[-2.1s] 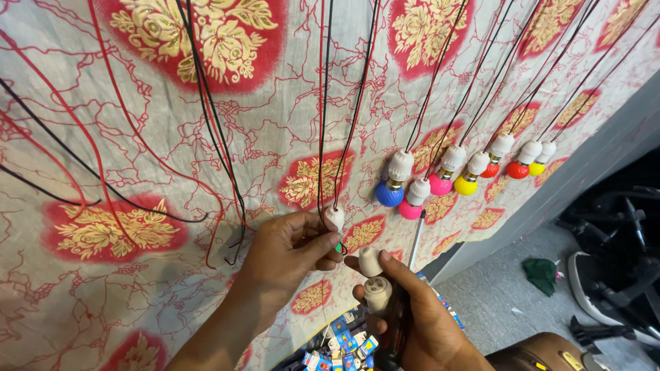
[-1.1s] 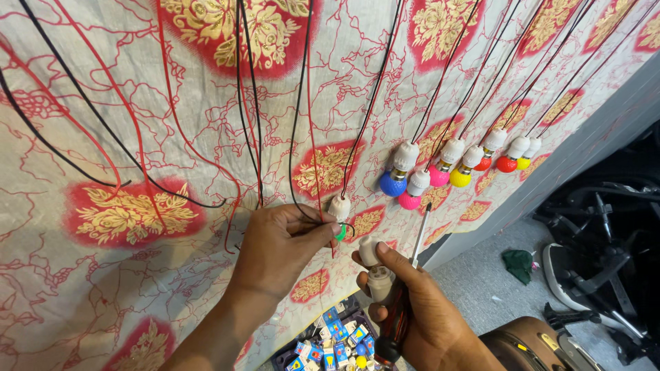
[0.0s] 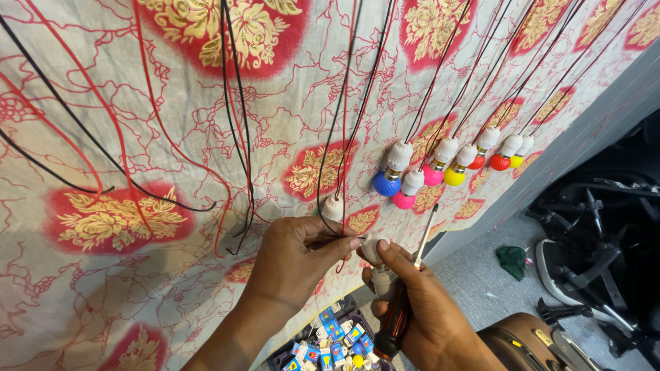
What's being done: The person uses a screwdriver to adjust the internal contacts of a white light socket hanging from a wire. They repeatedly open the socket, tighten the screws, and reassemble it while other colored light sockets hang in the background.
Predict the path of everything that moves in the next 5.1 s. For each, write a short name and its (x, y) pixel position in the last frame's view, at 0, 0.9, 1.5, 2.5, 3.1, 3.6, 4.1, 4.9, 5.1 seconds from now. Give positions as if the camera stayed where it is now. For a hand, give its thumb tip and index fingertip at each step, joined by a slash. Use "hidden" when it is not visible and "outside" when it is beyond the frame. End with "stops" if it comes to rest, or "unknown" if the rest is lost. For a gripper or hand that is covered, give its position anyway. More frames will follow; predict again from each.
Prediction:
red and black screwdriver: (404, 293) (417, 291) (416, 297) (415, 291) (418, 290) (418, 288) (411, 280) (401, 276) (402, 272)
white socket cap: (374, 248) (385, 245) (381, 248) (372, 252) (375, 250) (376, 248) (371, 245) (362, 242) (361, 239)
white socket body with terminals: (383, 281) (395, 280) (391, 284) (400, 274) (400, 270) hidden hidden hidden hidden
red and black wire pair: (339, 118) (353, 114) (348, 113) (370, 116) (353, 113) (338, 112) (352, 109) (366, 97) (362, 95)
left hand: (356, 242)/(357, 239) (344, 250)/(342, 243) (353, 228)/(353, 230) (362, 224)/(355, 220) (362, 234)/(356, 233) (361, 236)/(365, 243) (361, 234)/(366, 236) (353, 229)/(354, 234) (364, 249)/(360, 233)
right hand: (382, 241)/(368, 245) (395, 247)/(378, 250) (392, 252)/(384, 256) (371, 264)/(373, 268) (374, 259)/(377, 262) (377, 257)/(371, 266) (372, 252)/(365, 265) (361, 250)/(361, 261) (363, 247)/(360, 258)

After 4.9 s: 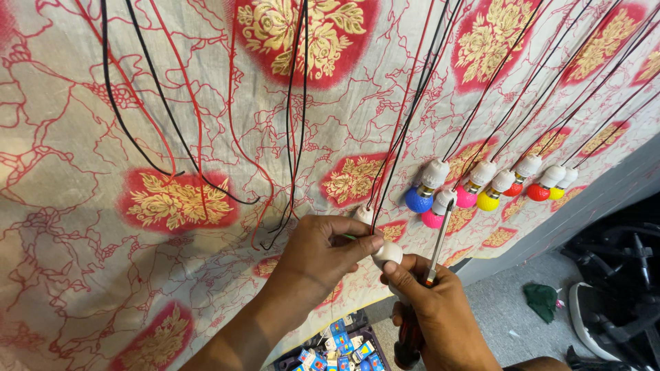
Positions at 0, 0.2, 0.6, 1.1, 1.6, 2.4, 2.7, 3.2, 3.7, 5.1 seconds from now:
red and black screwdriver: (424, 294) (425, 290) (426, 287) (444, 272) (459, 272) (490, 285) (487, 282) (483, 279) (491, 272) (492, 269)
white socket cap: (388, 255) (388, 251) (389, 251) (385, 227) (392, 224) (414, 225) (408, 223) (418, 218) (415, 221) (405, 222)
white socket body with terminals: hidden hidden hidden hidden (440, 256) (463, 278) (461, 278) (458, 276) (465, 274) (465, 274)
red and black wire pair: (410, 113) (407, 112) (399, 104) (368, 91) (355, 91) (376, 106) (377, 109) (386, 105) (373, 98) (383, 100)
left hand: (383, 241)/(382, 246) (392, 261)/(388, 246) (386, 244)/(388, 245) (405, 238)/(401, 212) (420, 233)/(409, 228) (444, 234)/(430, 205) (434, 232)/(422, 210) (435, 225)/(439, 231) (438, 223)/(436, 232) (430, 232)/(403, 213)
right hand: (387, 262)/(384, 273) (389, 260)/(383, 270) (385, 263)/(383, 272) (407, 244)/(397, 252) (415, 248)/(409, 248) (460, 252)/(446, 258) (458, 249)/(443, 257) (451, 251)/(440, 261) (454, 241)/(443, 255) (454, 244)/(452, 254)

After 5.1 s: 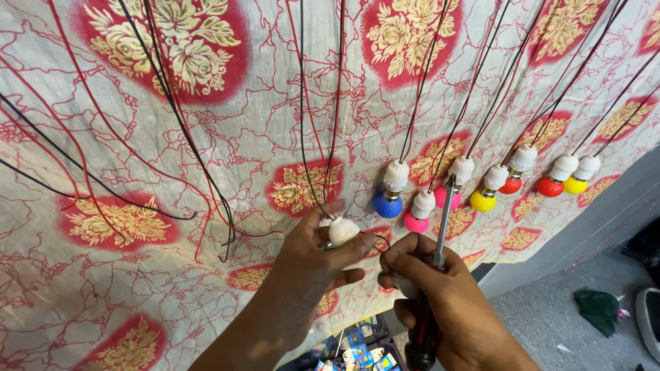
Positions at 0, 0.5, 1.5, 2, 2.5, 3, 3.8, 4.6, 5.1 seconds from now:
red and black screwdriver: (434, 278) (448, 268) (427, 277) (415, 278) (414, 295) (413, 293) (412, 291) (407, 301) (412, 304)
white socket body with terminals: (405, 284) (416, 278) (386, 250) (368, 247) (363, 261) (365, 264) (364, 260) (361, 269) (368, 272)
red and black wire pair: (306, 108) (309, 111) (309, 110) (300, 103) (310, 114) (310, 119) (311, 118) (306, 121) (307, 123)
left hand: (364, 240)/(347, 221) (389, 255)/(395, 248) (362, 234)/(367, 237) (347, 237)/(347, 238) (331, 241)/(327, 253) (331, 248)/(328, 256) (334, 248)/(334, 256) (338, 257)/(341, 252) (339, 262)/(347, 254)
right hand: (394, 252)/(394, 263) (402, 253)/(400, 260) (396, 240)/(383, 225) (370, 254)/(369, 233) (362, 274)/(369, 248) (358, 283)/(375, 255) (366, 262)/(367, 250) (366, 276)/(376, 254) (378, 275)/(379, 264)

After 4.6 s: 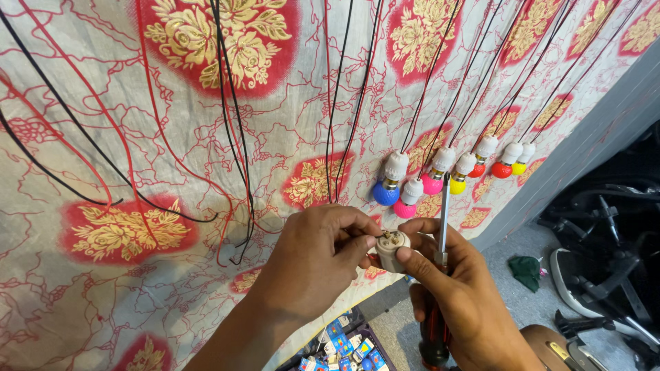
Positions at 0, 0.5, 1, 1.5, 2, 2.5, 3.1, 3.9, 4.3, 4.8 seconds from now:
red and black screwdriver: (439, 272) (441, 275) (442, 271) (457, 264) (461, 250) (473, 238) (465, 252) (453, 249) (468, 233) (498, 181)
white socket body with terminals: (392, 250) (396, 253) (395, 253) (411, 246) (414, 232) (427, 214) (416, 230) (381, 234) (372, 232) (371, 234)
red and black wire pair: (331, 113) (329, 116) (350, 107) (332, 99) (338, 90) (338, 86) (339, 107) (329, 116) (323, 110) (325, 107)
left hand: (374, 241)/(372, 236) (372, 246)/(375, 238) (377, 235)/(383, 231) (400, 238)/(395, 233) (400, 209)/(395, 205) (417, 209)/(412, 211) (429, 235)/(421, 217) (395, 245)/(381, 221) (382, 235)/(371, 217) (391, 242)/(375, 224)
right hand: (401, 255)/(401, 235) (408, 254)/(401, 245) (405, 253)/(397, 239) (422, 243)/(415, 232) (424, 233)/(420, 223) (435, 223)/(437, 207) (420, 249)/(424, 224) (455, 260)/(448, 237) (479, 248)/(471, 213) (538, 166)/(566, 119)

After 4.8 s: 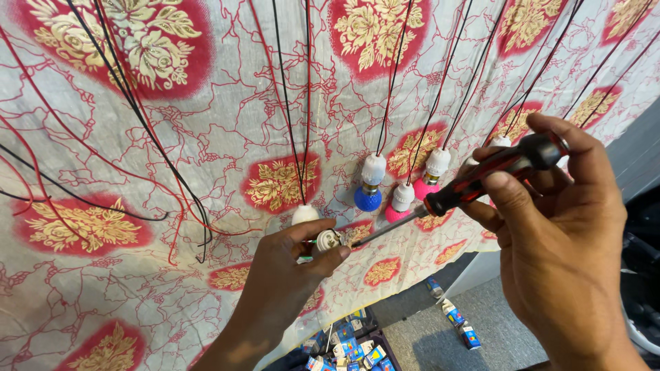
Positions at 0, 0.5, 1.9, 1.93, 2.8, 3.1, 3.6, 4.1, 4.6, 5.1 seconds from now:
red and black screwdriver: (454, 195) (430, 197) (370, 196) (368, 193) (375, 202) (360, 199) (352, 204) (363, 210) (357, 216) (389, 237)
white socket body with terminals: (329, 243) (329, 250) (298, 246) (297, 244) (295, 235) (289, 234) (288, 235) (296, 236) (299, 237) (306, 239)
red and black wire pair: (284, 108) (299, 105) (289, 95) (289, 95) (280, 97) (279, 97) (287, 93) (286, 88) stops
left hand: (346, 253)/(338, 233) (345, 261)/(344, 236) (311, 258)/(312, 234) (309, 257)/(311, 234) (302, 253)/(310, 220) (302, 248)/(311, 221) (298, 250)/(304, 229) (304, 251)/(311, 223) (312, 251)/(317, 221) (315, 254)/(324, 222)
right hand: (497, 180)/(535, 125) (460, 185)/(506, 119) (384, 178)/(407, 110) (386, 179)/(410, 110) (396, 194)/(445, 118) (402, 199)/(445, 110) (382, 196)/(414, 117) (393, 198)/(425, 130) (372, 219)/(416, 127) (348, 208)/(348, 219)

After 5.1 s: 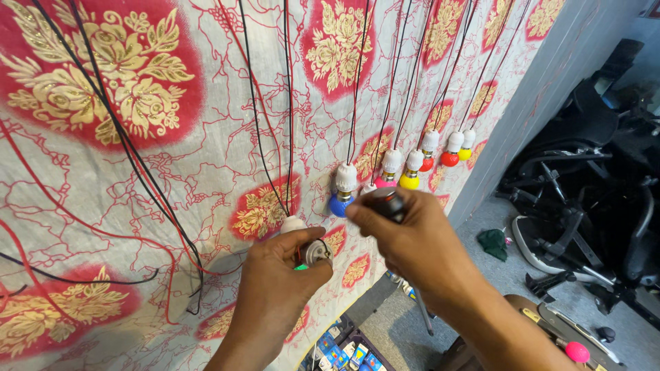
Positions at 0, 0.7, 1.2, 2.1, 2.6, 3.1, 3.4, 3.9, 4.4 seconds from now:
red and black screwdriver: (397, 227) (374, 279) (374, 292) (372, 288) (377, 287) (376, 258) (396, 224) (410, 196) (390, 195)
red and black wire pair: (261, 113) (264, 116) (275, 119) (273, 121) (276, 118) (266, 118) (270, 121) stops
right hand: (355, 212)/(354, 222) (322, 242)/(330, 254) (332, 240)/(338, 249) (320, 245)/(326, 256) (329, 245)/(339, 259) (363, 227)/(354, 210) (402, 195)/(404, 152) (431, 169)/(455, 122) (406, 174)/(431, 120)

